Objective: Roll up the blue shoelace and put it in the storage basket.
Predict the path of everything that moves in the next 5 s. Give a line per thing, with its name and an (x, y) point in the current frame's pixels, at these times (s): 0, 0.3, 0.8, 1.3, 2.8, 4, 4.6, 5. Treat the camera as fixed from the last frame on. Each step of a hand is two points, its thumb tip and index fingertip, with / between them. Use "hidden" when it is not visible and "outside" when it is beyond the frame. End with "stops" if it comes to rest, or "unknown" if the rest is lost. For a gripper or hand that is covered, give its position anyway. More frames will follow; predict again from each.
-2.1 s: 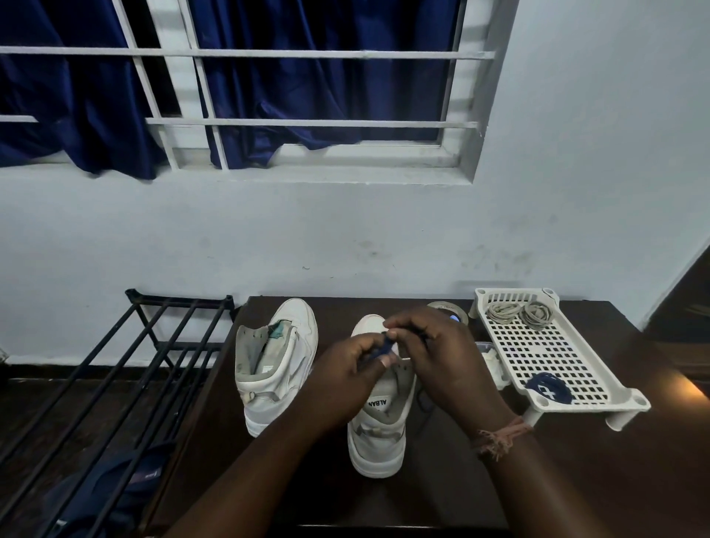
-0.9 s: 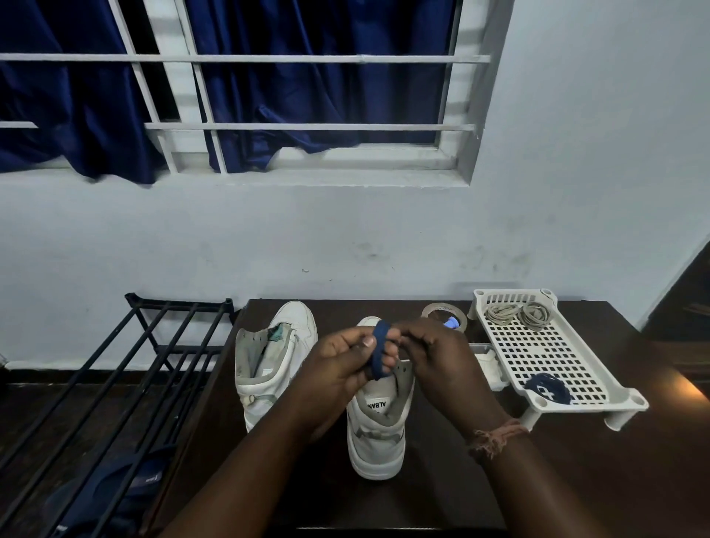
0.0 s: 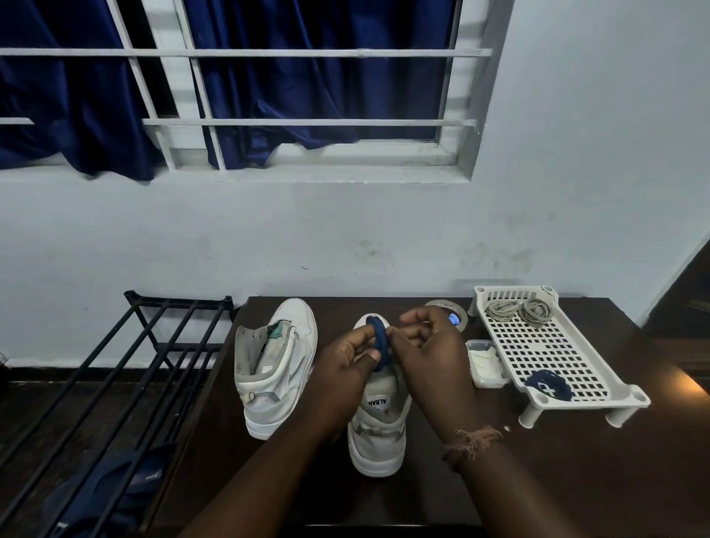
blue shoelace: (379, 342) (383, 342) (379, 330) (389, 335) (476, 344) hidden hidden hidden
left hand: (376, 354)/(389, 326) (381, 355)/(393, 331) (370, 364)/(384, 326) (380, 354)/(395, 354) (468, 322)/(472, 329) (569, 374)/(566, 375) (496, 312)/(506, 309) (489, 321)/(494, 318)
right hand: (393, 331)/(400, 323) (396, 335)/(382, 334) (381, 345)/(377, 342) (396, 351)/(385, 353) (482, 350)/(472, 361) (596, 363)/(596, 360) (522, 301)/(525, 310) (510, 304)/(513, 309)

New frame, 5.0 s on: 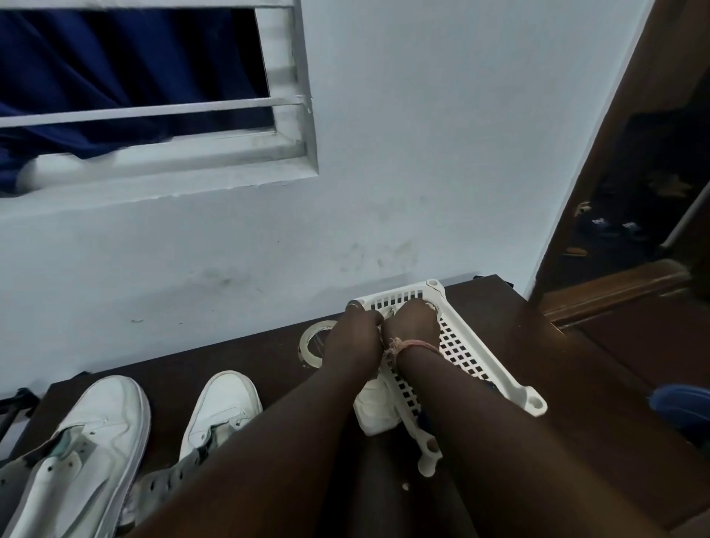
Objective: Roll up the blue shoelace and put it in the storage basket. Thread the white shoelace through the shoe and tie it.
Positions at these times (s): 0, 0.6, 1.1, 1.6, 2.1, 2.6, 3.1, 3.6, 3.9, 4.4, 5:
white shoelace: (385, 316) (337, 318) (184, 424) (197, 489) (211, 507) (210, 502) (204, 458) (87, 475) (167, 454) (100, 455) (158, 470)
white high-top sneaker: (75, 464) (75, 464) (75, 464) (75, 464) (75, 464) (51, 507) outside outside stops
left hand: (372, 342)/(378, 335) (332, 320)/(337, 331) (158, 447)/(162, 435) (159, 536)/(174, 508) (94, 498)/(100, 476) outside/(47, 510) (53, 524)/(54, 492) (22, 468)/(22, 465) (144, 497)/(128, 419) (27, 461)/(55, 463) (139, 495)/(164, 442)
right hand: (393, 314)/(398, 319) (331, 315)/(348, 339) (190, 445)/(194, 461) (192, 500)/(194, 525) (205, 517)/(207, 504) (228, 516)/(222, 533) (199, 444)/(183, 437) (204, 438)/(200, 407) (146, 447)/(152, 402) (167, 460)/(165, 476) (137, 471)/(132, 498)

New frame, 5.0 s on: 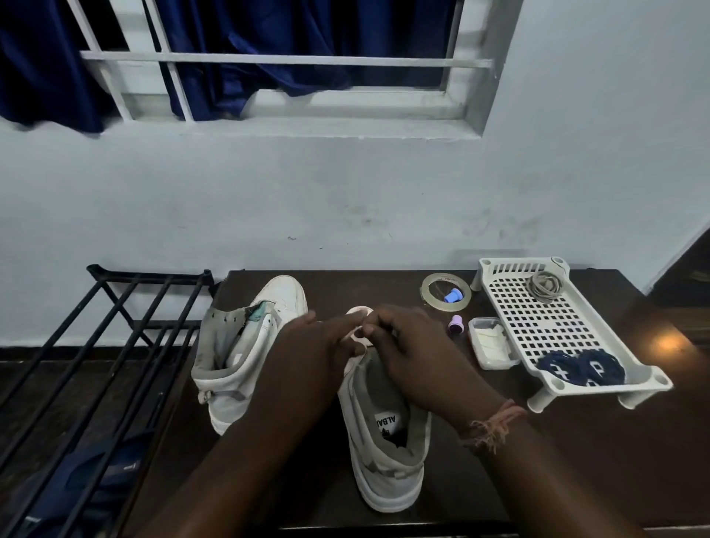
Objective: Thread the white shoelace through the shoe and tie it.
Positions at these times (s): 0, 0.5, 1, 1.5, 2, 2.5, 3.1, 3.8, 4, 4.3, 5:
white shoelace: (359, 333) (333, 328) (359, 334) (355, 349) (355, 353) (356, 354) (359, 357) (297, 368) (294, 370) (296, 370) (356, 359)
left hand: (358, 341)/(368, 315) (300, 326)/(309, 312) (352, 334)/(366, 325) (353, 345)/(352, 349) (352, 356)/(354, 354) (353, 357)/(354, 361) (355, 351)/(355, 361) (378, 363)/(354, 351) (364, 363)/(351, 357) (366, 358)/(356, 363) (371, 360)/(359, 364)
right hand: (365, 323)/(362, 339) (410, 329)/(407, 340) (370, 337)/(371, 339) (383, 364)/(369, 356) (383, 363)/(369, 355) (377, 361)/(369, 360) (376, 366)/(360, 364) (390, 346)/(372, 344) (388, 357)/(373, 352) (387, 356)/(377, 357) (376, 370)/(359, 368)

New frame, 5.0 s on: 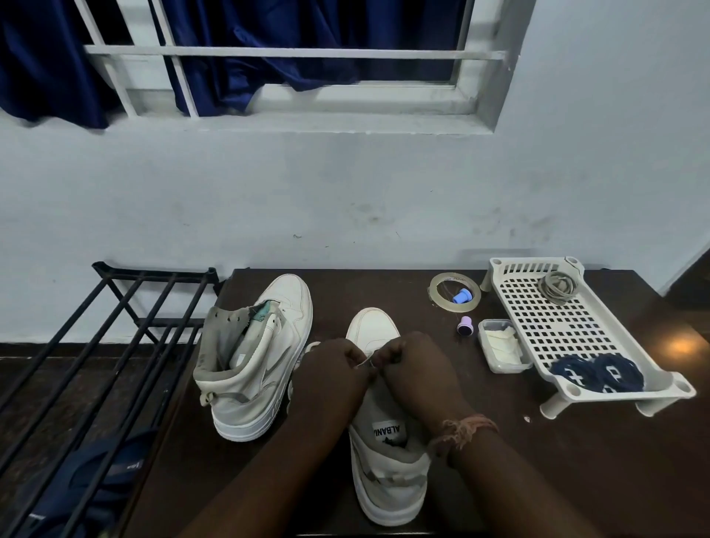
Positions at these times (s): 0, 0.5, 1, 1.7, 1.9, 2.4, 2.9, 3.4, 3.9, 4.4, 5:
white shoelace: (363, 362) (368, 357) (353, 356) (363, 355) (386, 331) (366, 353) (367, 353) (363, 354) (386, 343) (355, 347) (365, 337)
left hand: (378, 362)/(365, 367) (367, 358)/(364, 368) (368, 358)/(359, 349) (370, 361)/(363, 355) (366, 362)/(361, 353) (363, 366)/(354, 358) (363, 364)/(353, 359) (364, 365)/(353, 358) (355, 326)/(350, 332) (288, 255)/(279, 215) (289, 264)/(291, 231)
right hand: (383, 373)/(366, 371) (383, 360)/(374, 355) (403, 340)/(401, 341) (389, 359)/(382, 359) (425, 306)/(415, 302) (394, 347)/(402, 355) (406, 339)/(415, 337) (397, 342)/(391, 349) (451, 309)/(454, 322) (445, 304)/(439, 311) (433, 283)/(426, 274)

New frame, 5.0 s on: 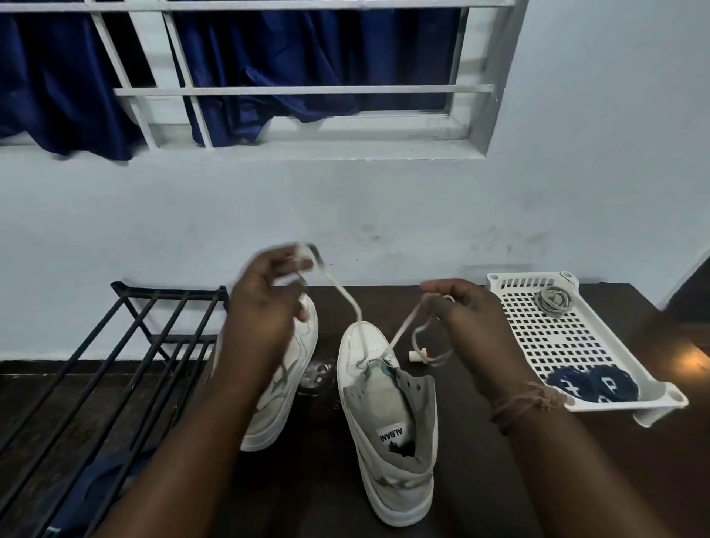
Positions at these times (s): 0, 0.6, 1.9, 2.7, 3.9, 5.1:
white shoelace: (366, 349) (354, 340) (359, 346) (375, 344) (317, 352) (317, 355)
left hand: (295, 283)/(297, 253) (330, 306)/(343, 303) (347, 344)/(360, 339) (372, 345)/(387, 326) (381, 364)/(383, 370) (389, 365)/(391, 362)
right hand: (429, 299)/(421, 290) (415, 316)/(395, 292) (385, 354)/(377, 319) (385, 338)/(387, 334) (401, 366)/(401, 379) (394, 364)/(397, 372)

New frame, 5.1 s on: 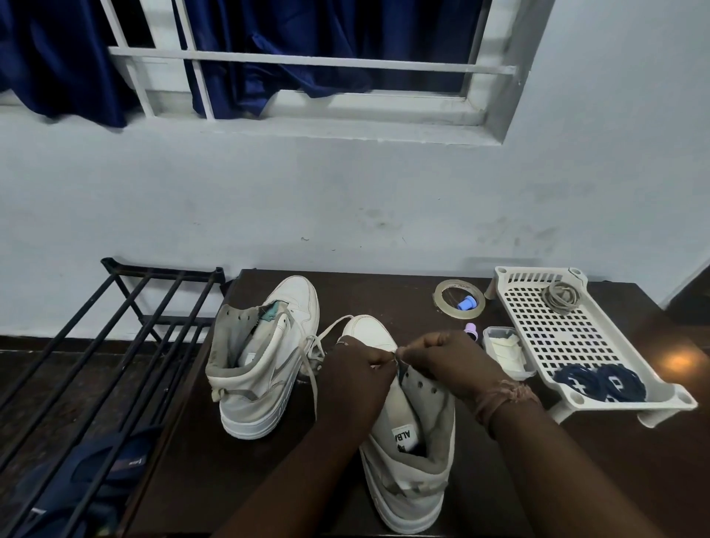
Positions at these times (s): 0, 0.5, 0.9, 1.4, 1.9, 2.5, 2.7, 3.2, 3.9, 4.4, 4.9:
white shoelace: (321, 343) (322, 342) (396, 354) (371, 360) (377, 354) (382, 362) (383, 362) (384, 361) (387, 357) (390, 357) (392, 363)
left hand: (395, 356)/(397, 352) (397, 360)/(401, 356) (377, 382)/(346, 344) (386, 386)/(350, 360) (384, 388)/(367, 377) (380, 382)/(367, 353) (371, 380)/(367, 363) (374, 346)/(367, 384) (367, 317)/(358, 362) (313, 219)/(322, 196) (356, 313)/(360, 285)
right hand: (400, 355)/(403, 363) (399, 352)/(404, 366) (501, 299)/(482, 295) (407, 367)/(405, 372) (429, 366)/(434, 370) (419, 370)/(420, 360) (425, 360)/(432, 371) (406, 356)/(428, 378) (422, 347)/(445, 374) (487, 254)/(482, 245) (416, 332)/(437, 348)

